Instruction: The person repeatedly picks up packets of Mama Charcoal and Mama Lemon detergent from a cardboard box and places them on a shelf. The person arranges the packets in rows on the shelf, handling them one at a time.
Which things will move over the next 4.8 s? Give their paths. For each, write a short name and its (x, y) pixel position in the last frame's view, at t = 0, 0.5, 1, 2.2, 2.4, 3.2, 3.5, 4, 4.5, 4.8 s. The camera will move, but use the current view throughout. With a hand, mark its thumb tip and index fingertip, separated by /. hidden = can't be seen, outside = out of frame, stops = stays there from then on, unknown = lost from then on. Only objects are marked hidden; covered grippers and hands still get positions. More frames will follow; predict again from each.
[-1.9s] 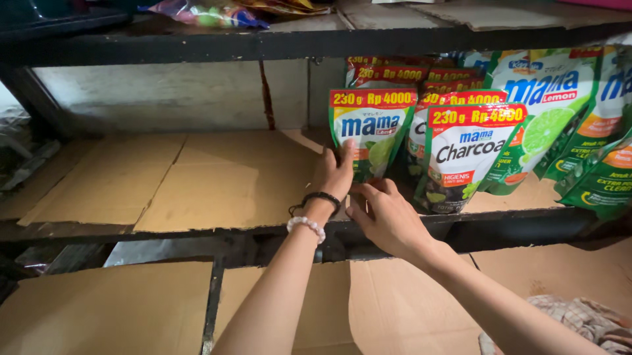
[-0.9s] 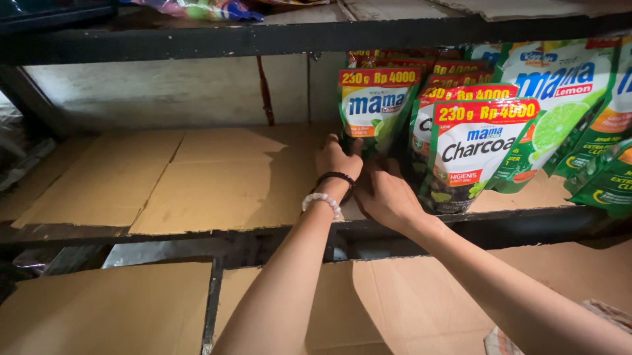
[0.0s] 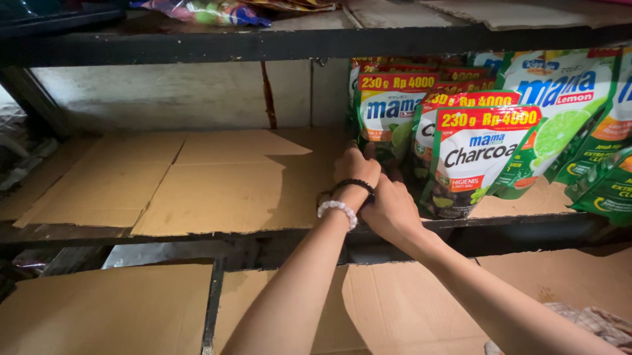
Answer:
small green Mama Lemon pouch: (392, 116) (386, 119) (387, 114) (376, 140) (376, 140) (376, 140) (376, 140) (376, 140) (376, 140) hidden
left hand: (371, 154)/(359, 150) (376, 157)/(363, 139) (378, 158)/(350, 143) (356, 220)/(354, 222) (354, 252)/(343, 228) (356, 291)/(343, 231) (357, 292)/(337, 231) (324, 321)/(310, 275) outside outside
right hand: (365, 202)/(370, 184) (366, 204)/(374, 199) (374, 205)/(373, 189) (362, 264)/(362, 215) (352, 266)/(359, 217) (340, 314)/(356, 235) (344, 322)/(350, 238) outside/(314, 293) outside outside

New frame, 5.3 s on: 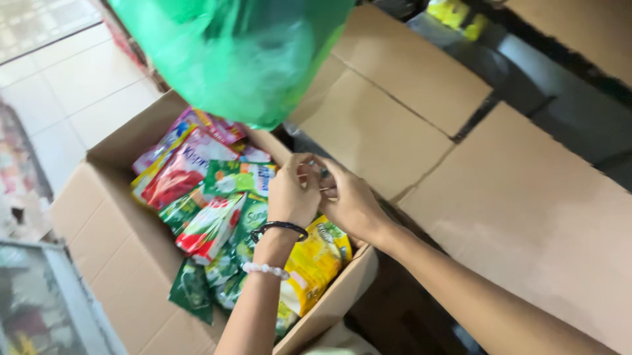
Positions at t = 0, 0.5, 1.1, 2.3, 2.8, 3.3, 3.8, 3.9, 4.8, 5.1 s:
small green Mama Lemon pouch: (240, 179) (248, 177) (257, 179) (286, 221) (336, 204) (413, 203) (534, 224) (568, 232) outside outside
left hand: (311, 171)/(311, 156) (230, 179)/(213, 175) (246, 176)/(239, 181) (269, 213)/(277, 205) (317, 196)/(321, 181) (392, 190)/(398, 175) (512, 204)/(515, 197) (544, 209)/(548, 205) outside outside
right hand: (315, 196)/(313, 159) (269, 203)/(272, 195) (263, 200)/(262, 202) (298, 198)/(276, 209) (357, 180)/(339, 184) (451, 181)/(415, 187) (597, 210)/(537, 212) outside/(571, 219) outside outside

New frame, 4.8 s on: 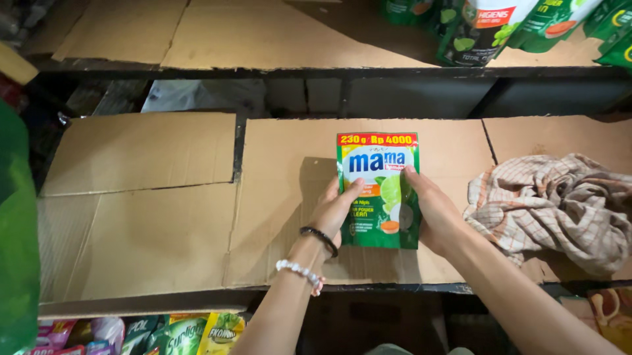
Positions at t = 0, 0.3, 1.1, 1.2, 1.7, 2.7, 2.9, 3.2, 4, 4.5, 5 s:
small green Mama Lemon pouch: (378, 189) (407, 162) (411, 137) (411, 137) (407, 135) (417, 33) (422, 21) outside outside outside outside
left hand: (362, 180)/(363, 172) (393, 152)/(393, 148) (398, 129)/(395, 124) (398, 129)/(395, 124) (393, 124)/(393, 122) (393, 22)/(393, 22) (394, 4)/(398, 10) outside outside outside outside
right hand: (410, 168)/(388, 173) (439, 140)/(413, 147) (441, 112)/(417, 120) (441, 111)/(418, 120) (436, 109)/(414, 119) (453, 1)/(431, 9) outside outside outside outside outside

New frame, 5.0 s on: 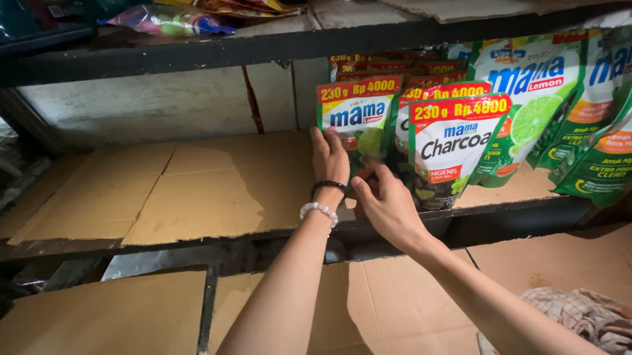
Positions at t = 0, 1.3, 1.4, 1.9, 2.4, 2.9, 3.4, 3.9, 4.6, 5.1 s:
small green Mama Lemon pouch: (358, 128) (371, 127) (372, 128) (368, 129) (371, 129) stops
left hand: (330, 126)/(328, 123) (353, 130)/(341, 134) (360, 135)/(346, 139) (367, 136)/(337, 134) (358, 133)/(340, 132) (375, 139)/(335, 138) (372, 138)/(334, 135) (348, 140)/(332, 144) (347, 144)/(342, 147) (345, 144)/(347, 137)
right hand: (356, 179)/(365, 158) (365, 197)/(379, 164) (367, 197)/(379, 169) (370, 193)/(379, 174) (369, 200)/(385, 173) (370, 200)/(382, 176) (370, 204)/(383, 178) (370, 204)/(380, 173) stops

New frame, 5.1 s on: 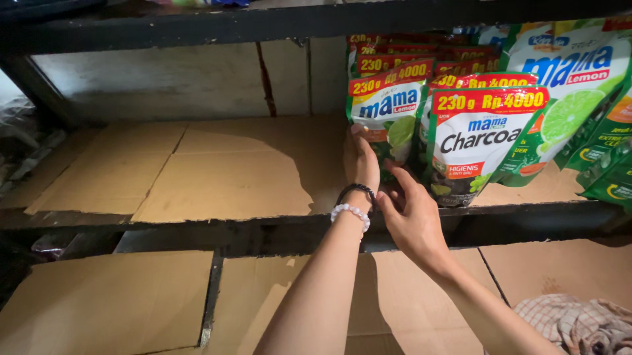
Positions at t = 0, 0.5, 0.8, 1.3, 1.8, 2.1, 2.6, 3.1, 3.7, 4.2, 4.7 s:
left hand: (357, 129)/(359, 121) (354, 127)/(357, 123) (353, 129)/(359, 123) (357, 127)/(362, 122) (350, 121)/(355, 118) (352, 123)/(361, 122) (355, 116)/(360, 113) (361, 101)/(369, 110) (368, 104)/(357, 114) (377, 110)/(360, 113) (377, 111)/(362, 115)
right hand: (379, 196)/(390, 162) (378, 195)/(389, 162) (377, 196)/(389, 164) (382, 194)/(393, 160) (388, 189)/(400, 155) (391, 189)/(401, 156) (392, 188)/(407, 153) (393, 188)/(404, 154) (396, 189)/(409, 154) (396, 185)/(414, 150) (396, 182)/(414, 154)

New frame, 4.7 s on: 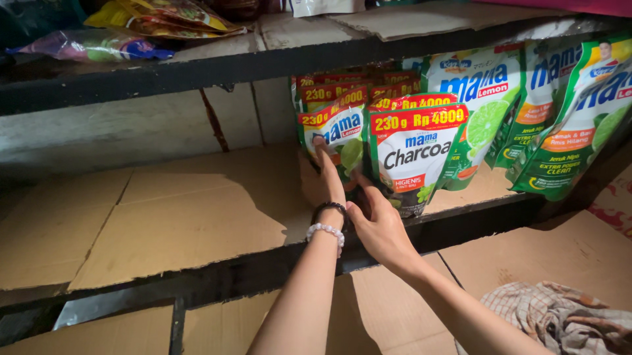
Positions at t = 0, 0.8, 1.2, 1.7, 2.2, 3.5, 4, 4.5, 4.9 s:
left hand: (319, 140)/(308, 143) (345, 145)/(291, 143) (407, 163)/(340, 144) (418, 167)/(346, 144) (419, 167)/(345, 144) (312, 138)/(298, 140) (308, 139)/(313, 146) (297, 142)/(301, 143) (306, 142)/(295, 142)
right hand: (347, 205)/(360, 175) (390, 200)/(438, 174) (392, 211)/(447, 165) (394, 204)/(445, 164) (385, 208)/(440, 166) (388, 215)/(449, 172) (381, 226)/(420, 175) (375, 231)/(407, 185) (339, 256)/(340, 211)

